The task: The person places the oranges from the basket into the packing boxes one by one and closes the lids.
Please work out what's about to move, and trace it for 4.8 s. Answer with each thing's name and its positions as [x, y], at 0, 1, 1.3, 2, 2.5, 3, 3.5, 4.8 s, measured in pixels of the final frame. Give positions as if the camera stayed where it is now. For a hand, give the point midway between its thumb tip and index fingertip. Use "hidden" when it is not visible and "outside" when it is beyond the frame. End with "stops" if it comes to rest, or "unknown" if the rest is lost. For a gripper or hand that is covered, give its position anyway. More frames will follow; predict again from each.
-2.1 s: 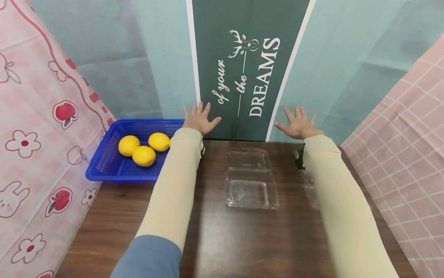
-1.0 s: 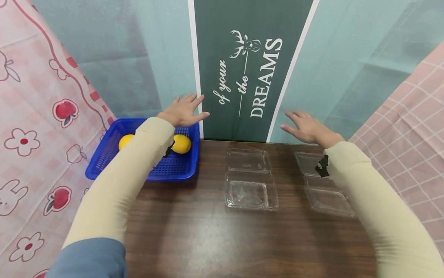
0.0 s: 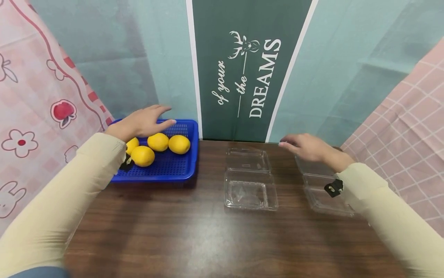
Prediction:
left hand: [176, 114] [140, 141] [137, 148] [139, 153] [144, 148] unknown
right hand: [286, 144] [272, 185] [269, 192] [265, 194] [264, 196] [265, 194] [264, 187] [264, 191]

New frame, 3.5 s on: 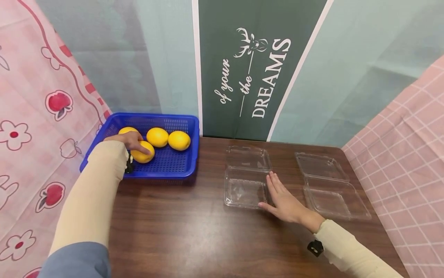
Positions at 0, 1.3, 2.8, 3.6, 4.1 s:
left hand: [146, 147] [148, 152] [145, 156] [143, 149] [147, 147]

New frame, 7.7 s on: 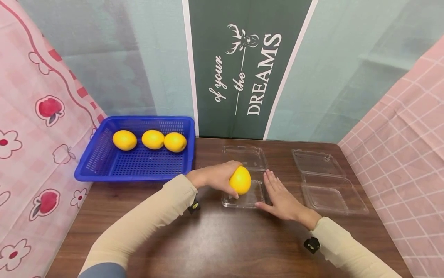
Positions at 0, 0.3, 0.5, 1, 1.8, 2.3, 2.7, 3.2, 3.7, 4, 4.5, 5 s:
yellow orange: [239, 180] [243, 184] [244, 185] [248, 189] [252, 190] [256, 192] stops
left hand: [246, 182] [250, 185] [251, 187] [254, 189] [259, 189] [263, 191] [264, 194] [263, 190] [262, 190] [261, 190] [260, 189] [258, 187]

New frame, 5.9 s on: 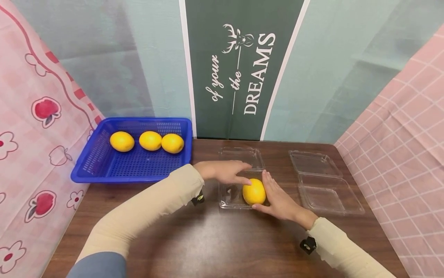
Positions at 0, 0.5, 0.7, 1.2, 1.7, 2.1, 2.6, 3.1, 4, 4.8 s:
left hand: [256, 176] [256, 172] [254, 169] [243, 160] [220, 146] [204, 133] [184, 115] [167, 107] unknown

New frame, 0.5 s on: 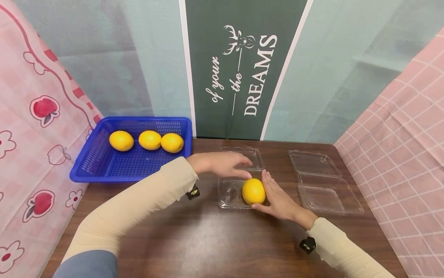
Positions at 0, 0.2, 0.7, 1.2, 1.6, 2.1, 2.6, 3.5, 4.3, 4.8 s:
yellow orange: [121, 141] [121, 141] [121, 141] [121, 141] [121, 141] [121, 141] [121, 141] [121, 141] [123, 141] [129, 149]
left hand: [256, 172] [254, 169] [243, 160] [220, 145] [204, 133] [184, 114] [167, 107] unknown

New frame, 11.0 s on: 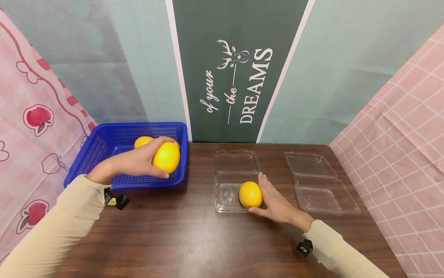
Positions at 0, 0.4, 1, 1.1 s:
yellow orange: [166, 158] [174, 161] [190, 179] [192, 181]
left hand: [174, 160] [183, 162] [199, 180] [201, 182]

